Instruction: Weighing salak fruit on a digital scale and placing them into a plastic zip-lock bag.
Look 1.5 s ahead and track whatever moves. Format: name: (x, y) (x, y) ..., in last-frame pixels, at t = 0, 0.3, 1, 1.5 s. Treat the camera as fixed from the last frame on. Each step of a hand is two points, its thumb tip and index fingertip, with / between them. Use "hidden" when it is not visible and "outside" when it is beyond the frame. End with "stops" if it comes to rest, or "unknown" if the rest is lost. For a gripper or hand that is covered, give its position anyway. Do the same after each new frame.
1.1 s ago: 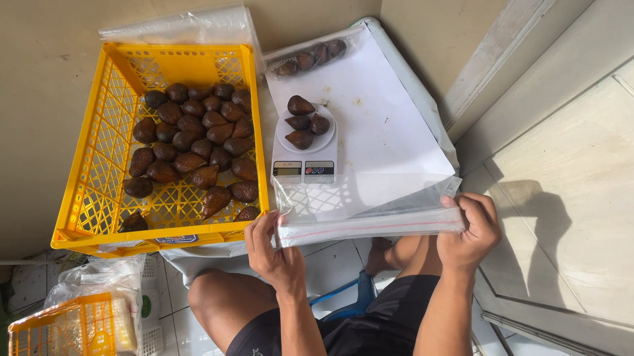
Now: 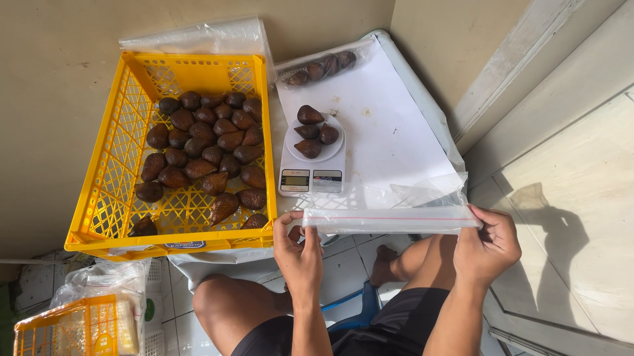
clear plastic zip-lock bag: (389, 215) (383, 210) (393, 242) (388, 230)
left hand: (308, 223)/(303, 220) (305, 222)/(301, 214) (311, 255)/(305, 262) (313, 236)/(304, 227)
right hand: (471, 212)/(474, 209) (467, 216)/(469, 197) (481, 243)/(474, 249) (483, 249)/(468, 211)

